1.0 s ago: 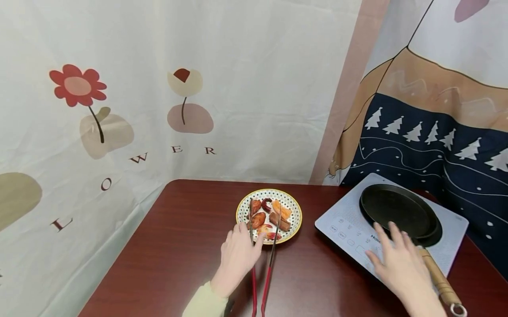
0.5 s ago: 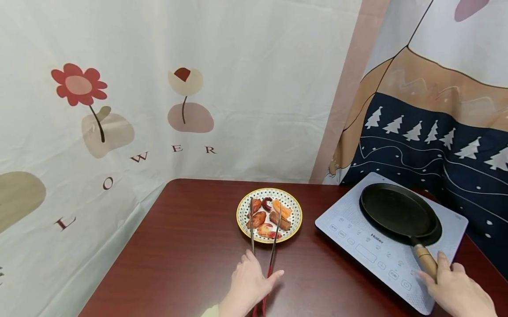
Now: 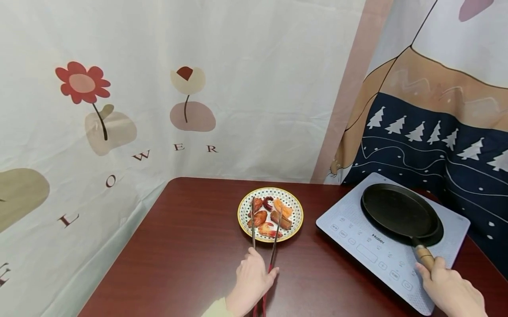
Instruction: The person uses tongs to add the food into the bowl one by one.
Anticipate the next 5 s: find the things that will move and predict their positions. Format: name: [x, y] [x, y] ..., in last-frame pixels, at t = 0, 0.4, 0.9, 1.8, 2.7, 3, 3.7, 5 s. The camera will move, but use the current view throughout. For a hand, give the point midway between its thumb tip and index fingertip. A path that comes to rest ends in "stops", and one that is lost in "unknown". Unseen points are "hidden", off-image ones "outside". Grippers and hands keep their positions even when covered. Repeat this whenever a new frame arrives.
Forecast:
metal tongs with red handles: [265, 254] [261, 250] [244, 234] [228, 224] [233, 222] [233, 223] [232, 216] [308, 203]
small chicken drumstick: [257, 203] [257, 203] [257, 203] [257, 203] [257, 203] [256, 203] [255, 194] [338, 183]
left hand: [260, 263] [255, 262] [236, 241] [217, 233] [220, 232] [221, 232] [222, 225] [297, 211]

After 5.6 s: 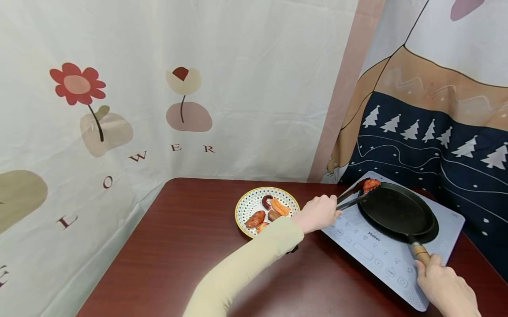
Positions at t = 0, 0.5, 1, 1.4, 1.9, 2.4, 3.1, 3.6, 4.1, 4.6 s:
metal tongs with red handles: [341, 203] [353, 205] [355, 202] [354, 202] [352, 200] [350, 201] [346, 202] [330, 208] [314, 216] [291, 220]
left hand: [330, 212] [343, 213] [344, 210] [343, 210] [343, 210] [340, 209] [337, 209] [322, 215] [305, 223] [282, 227]

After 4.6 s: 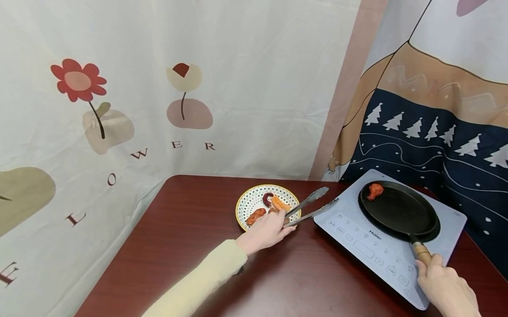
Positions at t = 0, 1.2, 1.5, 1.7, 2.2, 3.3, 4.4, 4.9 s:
metal tongs with red handles: [291, 218] [247, 219] [245, 217] [245, 217] [246, 217] [246, 216] [248, 210] [265, 210]
dark red octopus tentacle: [268, 198] [268, 198] [268, 198] [268, 198] [268, 198] [265, 198] [265, 189] [285, 187]
left hand: [283, 225] [239, 227] [237, 226] [237, 225] [238, 227] [237, 228] [240, 220] [257, 219]

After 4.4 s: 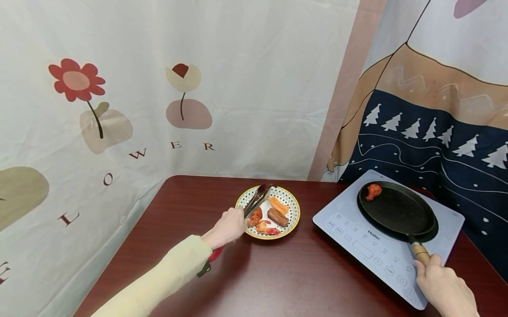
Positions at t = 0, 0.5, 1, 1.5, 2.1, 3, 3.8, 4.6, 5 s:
metal tongs with red handles: [247, 210] [264, 210] [292, 208] [318, 206] [340, 209] [363, 210] [370, 203] stops
dark red octopus tentacle: [264, 189] [284, 187] [318, 183] [349, 182] [375, 186] [392, 193] stops
left hand: [239, 221] [256, 219] [283, 218] [307, 215] [330, 217] [351, 218] [359, 212] stops

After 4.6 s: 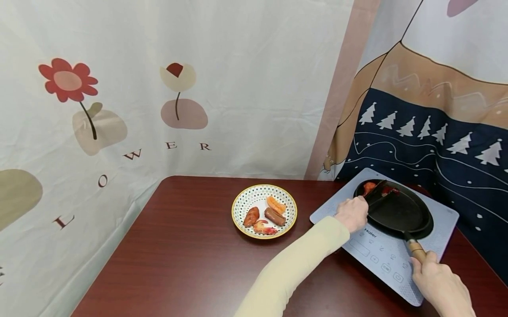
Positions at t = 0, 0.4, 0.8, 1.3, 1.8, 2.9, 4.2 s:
metal tongs with red handles: [370, 202] [369, 201] [367, 201] [359, 204] [337, 211] [284, 217] [236, 234]
left hand: [358, 212] [356, 212] [356, 211] [350, 214] [331, 219] [279, 224] [227, 243]

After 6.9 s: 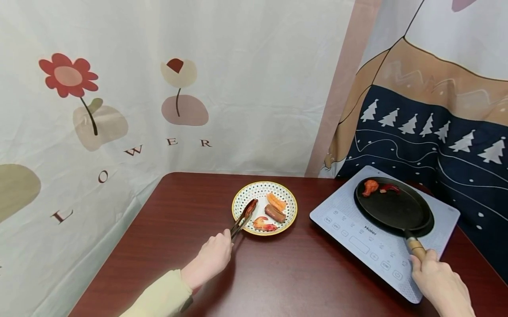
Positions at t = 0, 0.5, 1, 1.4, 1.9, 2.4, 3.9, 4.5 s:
metal tongs with red handles: [233, 232] [234, 231] [234, 229] [237, 229] [248, 227] [267, 221] [339, 208] [357, 209]
brown chicken wing: [249, 209] [249, 207] [251, 206] [255, 205] [265, 202] [286, 198] [362, 191] [378, 195]
left hand: [222, 244] [222, 243] [223, 241] [226, 240] [237, 237] [255, 231] [326, 218] [343, 218]

